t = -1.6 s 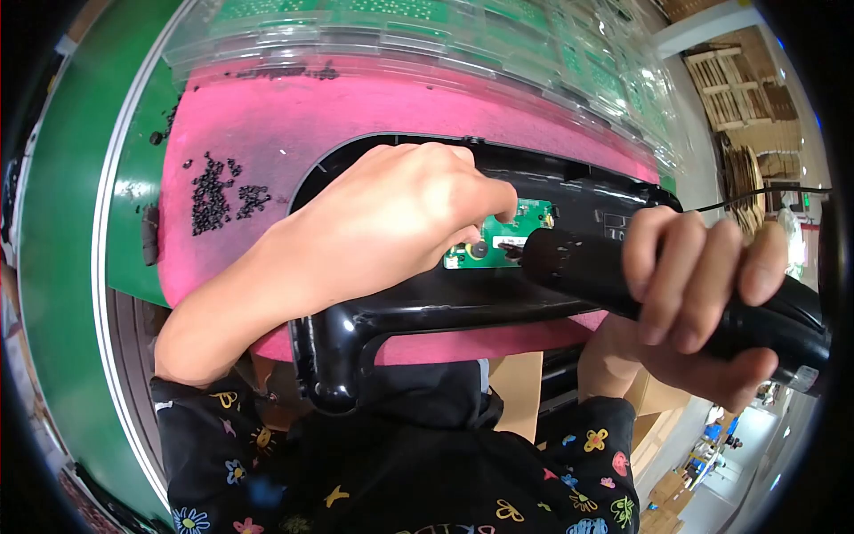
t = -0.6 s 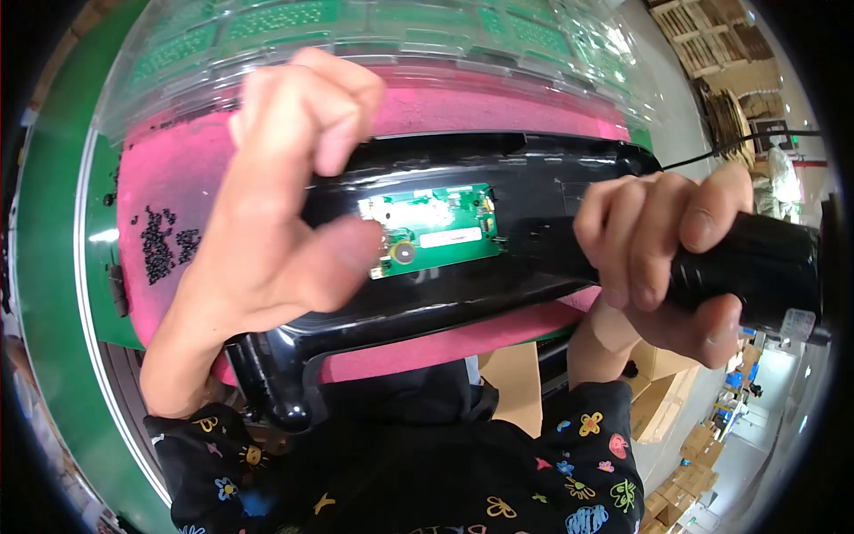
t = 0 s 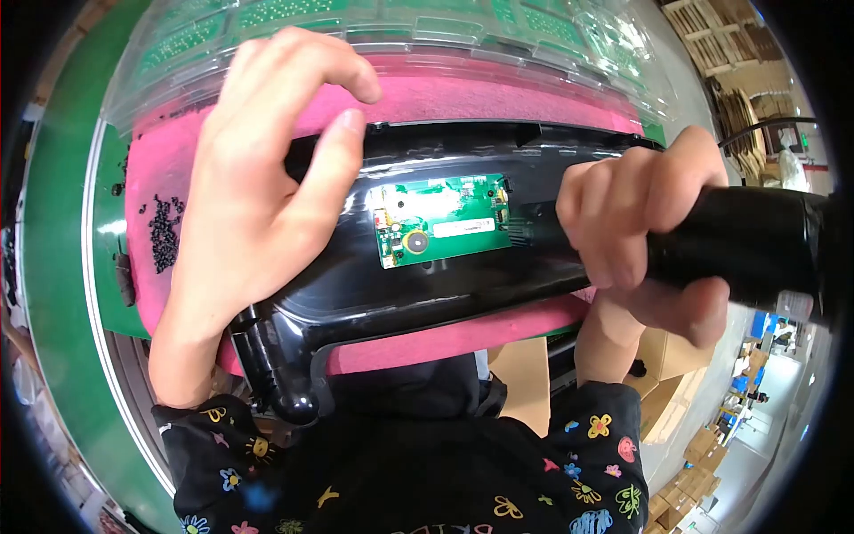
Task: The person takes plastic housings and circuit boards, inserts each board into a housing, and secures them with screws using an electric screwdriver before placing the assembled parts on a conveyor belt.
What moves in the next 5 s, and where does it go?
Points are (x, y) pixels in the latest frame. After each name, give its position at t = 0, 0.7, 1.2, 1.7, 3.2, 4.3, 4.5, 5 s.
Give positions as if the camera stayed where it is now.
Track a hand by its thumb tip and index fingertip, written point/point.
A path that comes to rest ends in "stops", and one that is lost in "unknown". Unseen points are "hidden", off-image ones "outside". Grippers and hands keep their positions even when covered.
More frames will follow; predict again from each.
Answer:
black electric screwdriver: (681, 243) (604, 102) (592, 109) stops
black plastic housing: (447, 243) (467, 251) (192, 234) hidden (62, 362) stops
green circuit board: (440, 220) (461, 253) hidden hidden (62, 373) stops
black plastic housing: hidden hidden (582, 318) (582, 312) (553, 267) (468, 252) stops
green circuit board: hidden hidden hidden hidden hidden outside outside (482, 180)
left hand: (341, 120)/(359, 92) (357, 189)/(350, 164) unknown
right hand: (706, 330)/(659, 188) (712, 130)/(748, 128) unknown

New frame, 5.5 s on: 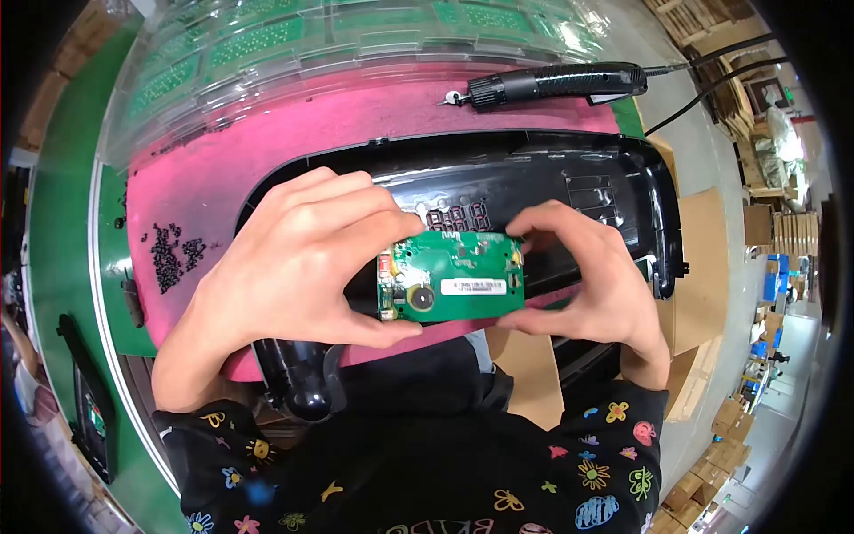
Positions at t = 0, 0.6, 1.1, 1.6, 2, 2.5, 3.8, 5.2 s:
black electric screwdriver: (558, 83) (558, 83) (558, 83) (558, 83) (558, 83) (558, 83) (617, 66) (633, 315)
green circuit board: (451, 276) (453, 250) (445, 227) (446, 223) (443, 223) (443, 221) (442, 233) (442, 233)
left hand: (388, 310)/(409, 225) (399, 301)/(406, 205) (388, 281)/(399, 190) (389, 279)/(401, 191) (389, 277)/(404, 190) (387, 272)/(386, 193) (205, 171)/(204, 157) (359, 261)/(351, 245)
right hand: (507, 319)/(514, 227) (516, 271)/(515, 196) (513, 251)/(507, 178) (510, 247)/(504, 175) (510, 246)/(503, 175) (505, 251)/(496, 173) (730, 49)/outside (732, 448)/(781, 350)

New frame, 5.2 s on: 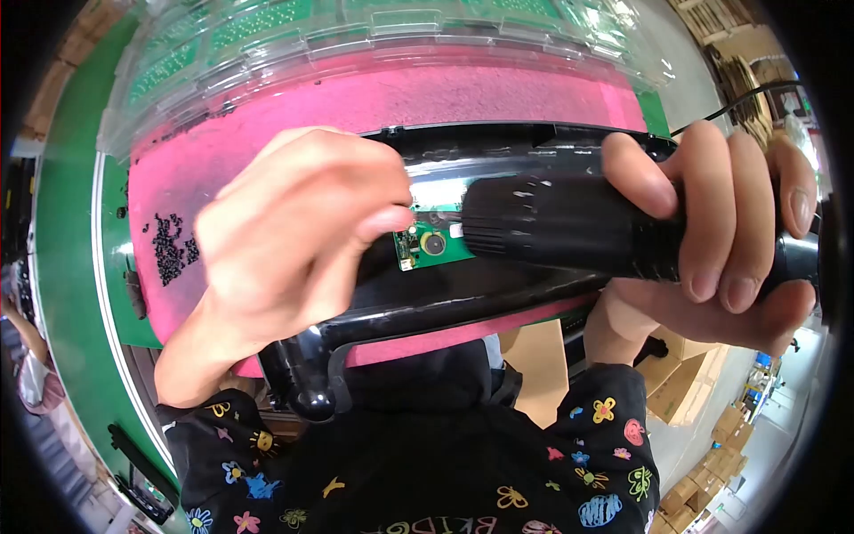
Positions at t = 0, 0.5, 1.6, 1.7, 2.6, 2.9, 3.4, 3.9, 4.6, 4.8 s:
black electric screwdriver: (640, 234) (677, 191) (611, 204) (608, 203) (571, 173) (533, 128) (521, 89) (558, 144) (566, 163) (571, 168)
left hand: (387, 199)/(380, 185) (410, 266)/(408, 240) (413, 238)/(407, 216) (414, 236)/(405, 214) (386, 160)/(372, 158) (377, 172)/(367, 163) (379, 190)/(371, 174) (398, 205)/(392, 186) (403, 205)/(397, 183) (405, 215)/(400, 192)
right hand: (764, 355)/(782, 237) (759, 195)/(723, 109) (764, 269)/(751, 160) (754, 274)/(744, 162) (637, 221)/(612, 99) (514, 112)/(498, 50) (445, 75)/(419, 36) (720, 149)/(674, 66) (752, 226)/(724, 116) (752, 241)/(725, 122)

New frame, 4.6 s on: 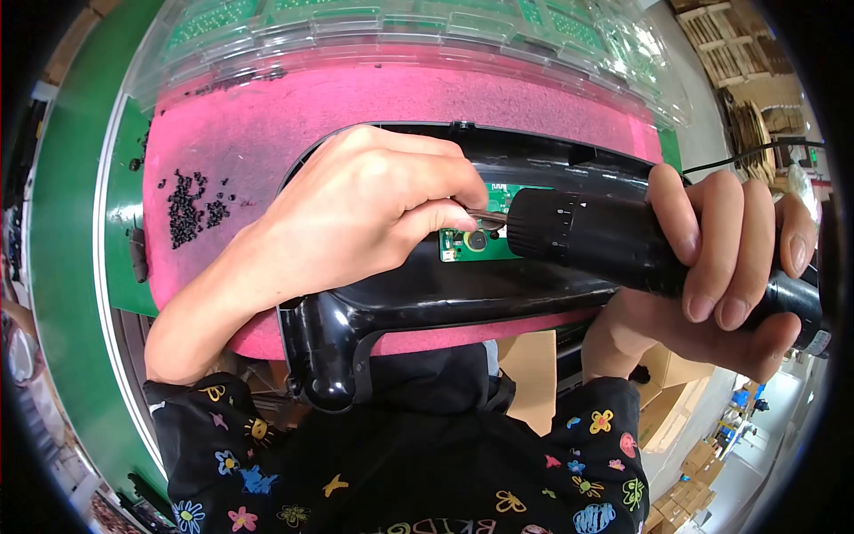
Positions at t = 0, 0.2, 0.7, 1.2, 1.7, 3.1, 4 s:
black electric screwdriver: (667, 256) (668, 262) (667, 274) (658, 274) (660, 267) (706, 238) (671, 146)
left hand: (460, 223)/(459, 199) (460, 234)/(462, 210) (445, 213)/(442, 196) (449, 187)/(436, 177) (436, 234)/(442, 207) (452, 225)/(475, 200) (447, 180)/(472, 154)
right hand: (781, 364)/(795, 263) (777, 373)/(794, 269) (741, 402)/(771, 287) (601, 431)/(641, 272) (586, 422)/(595, 249) (789, 332)/(792, 223) (735, 121)/(727, 116)

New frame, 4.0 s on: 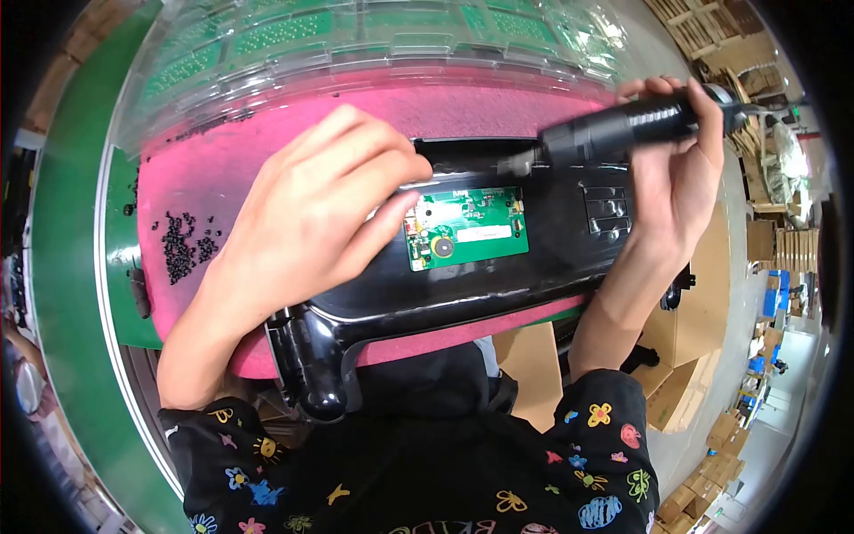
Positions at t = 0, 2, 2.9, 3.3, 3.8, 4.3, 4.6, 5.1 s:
black electric screwdriver: (638, 124) (548, 92) stops
black plastic housing: hidden (564, 300) hidden hidden (647, 329) (496, 236) (465, 221) (453, 222)
right hand: (694, 85)/(686, 81) (537, 315)/(545, 319) unknown

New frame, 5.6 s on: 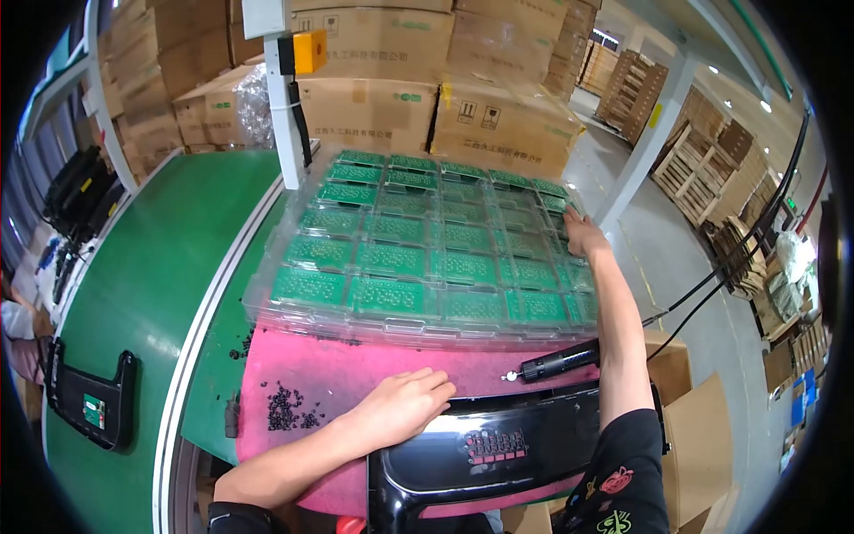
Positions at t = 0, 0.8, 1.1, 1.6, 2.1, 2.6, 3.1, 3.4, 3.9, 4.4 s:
green circuit board: (560, 222) (509, 415) (508, 436) (496, 428) (506, 410) (490, 470) (485, 436) stops
left hand: (446, 408)/(440, 398) (442, 404)/(479, 355) (465, 444)/(491, 393) (466, 447)/(496, 407) (467, 431)/(477, 368) (445, 489)/(462, 444) (446, 459)/(454, 417) (443, 461)/(451, 419) (445, 461)/(450, 420) (411, 406)/(402, 383)
right hand: (577, 243)/(565, 211) (539, 380)/(514, 367) (539, 399)/(516, 387) (532, 414)/(542, 397) (561, 406)/(554, 391) (528, 497)/(532, 447) (523, 452)/(522, 412) (522, 452)/(522, 414) (522, 452)/(522, 414) (543, 438)/(548, 382)

